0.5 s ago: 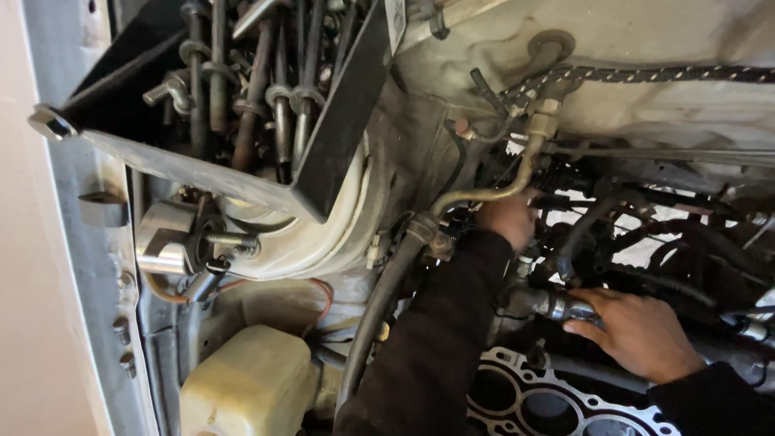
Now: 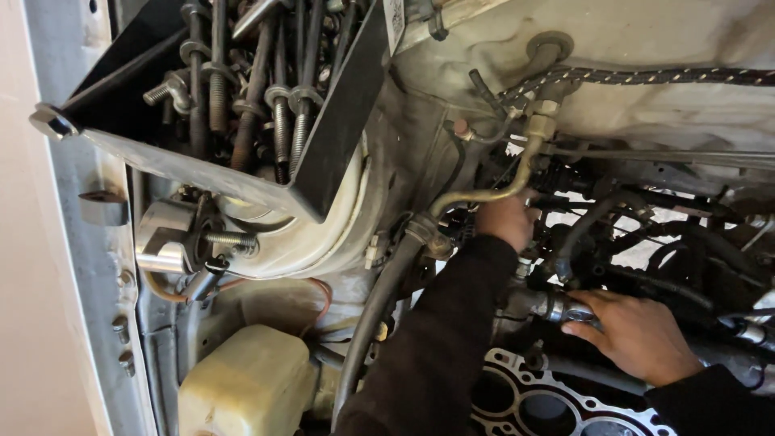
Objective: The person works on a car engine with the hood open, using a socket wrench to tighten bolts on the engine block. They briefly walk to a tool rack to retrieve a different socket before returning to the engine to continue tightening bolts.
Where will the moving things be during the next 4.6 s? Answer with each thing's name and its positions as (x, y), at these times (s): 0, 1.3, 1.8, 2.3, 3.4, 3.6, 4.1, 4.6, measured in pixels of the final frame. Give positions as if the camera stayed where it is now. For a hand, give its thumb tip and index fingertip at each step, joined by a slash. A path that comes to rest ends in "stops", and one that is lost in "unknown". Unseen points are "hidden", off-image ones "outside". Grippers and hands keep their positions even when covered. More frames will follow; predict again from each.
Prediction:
ratchet wrench: hidden hidden hidden hidden (644, 349) (658, 360) (656, 357) (652, 356)
metal coolant pipe with housing: (539, 304) (539, 304) (539, 304) (539, 304) (573, 339) (582, 353) (580, 349) (576, 348)
left hand: (534, 213)/(534, 196) (526, 212)/(529, 195) (532, 214)/(532, 196) (532, 215)/(527, 194) (547, 216)/(549, 203) (558, 224)/(562, 210) (555, 217)/(559, 202) (530, 307)/(526, 289)
right hand: (565, 327)/(573, 294) (565, 330)/(573, 296) (565, 330)/(571, 296) (564, 329)/(572, 295) (614, 365)/(609, 320) (624, 379)/(621, 338) stops

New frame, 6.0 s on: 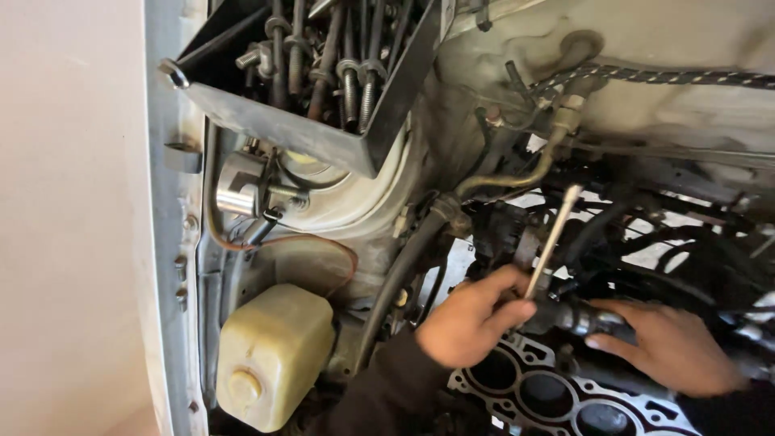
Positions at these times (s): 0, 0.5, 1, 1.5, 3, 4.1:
chrome socket extension bar: (546, 254) (531, 379) (561, 326) (587, 336) outside hidden
ratchet wrench: (612, 323) (566, 393) (584, 351) (612, 351) outside hidden
metal coolant pipe with housing: (563, 316) (545, 320) (545, 320) (545, 320) (545, 320) (574, 278)
left hand: (529, 308)/(527, 293) outside/(512, 428) outside/(331, 433) (166, 245)/(152, 235) (206, 332)/(165, 303) (493, 290)/(511, 263)
right hand: (595, 342)/(598, 308) (520, 393)/(515, 377) (530, 341)/(525, 341) (560, 342)/(557, 341) outside (593, 309)/(599, 262)

